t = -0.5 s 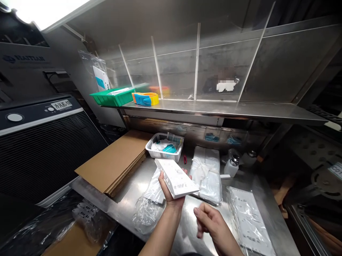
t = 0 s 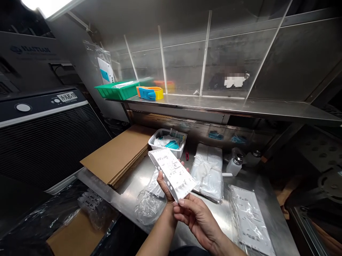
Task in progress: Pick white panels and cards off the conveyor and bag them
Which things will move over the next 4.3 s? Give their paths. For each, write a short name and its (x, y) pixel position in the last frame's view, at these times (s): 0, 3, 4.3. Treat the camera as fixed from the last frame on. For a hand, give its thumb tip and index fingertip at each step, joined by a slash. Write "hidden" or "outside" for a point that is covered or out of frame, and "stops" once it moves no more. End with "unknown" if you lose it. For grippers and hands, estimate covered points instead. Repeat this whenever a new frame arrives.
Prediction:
white plastic panel: (172, 174) (240, 205) (251, 213)
left hand: (162, 171)/(171, 160) outside/(257, 250) (207, 190)/(210, 188)
right hand: (180, 201)/(177, 198) (254, 205)/(251, 197) outside

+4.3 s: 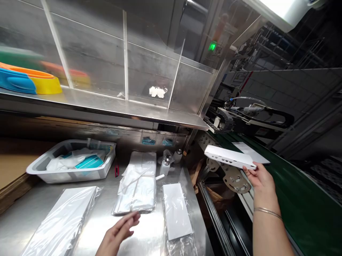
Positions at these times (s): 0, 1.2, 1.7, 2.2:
white plastic panel: (230, 157) (119, 229) (131, 217) (142, 222)
left hand: (132, 216)/(138, 210) (107, 206)/(127, 201) (140, 236)/(136, 196) (153, 254)/(144, 206)
right hand: (251, 160)/(254, 163) (152, 215)/(149, 216) (150, 207)/(137, 212) (154, 211)/(137, 219)

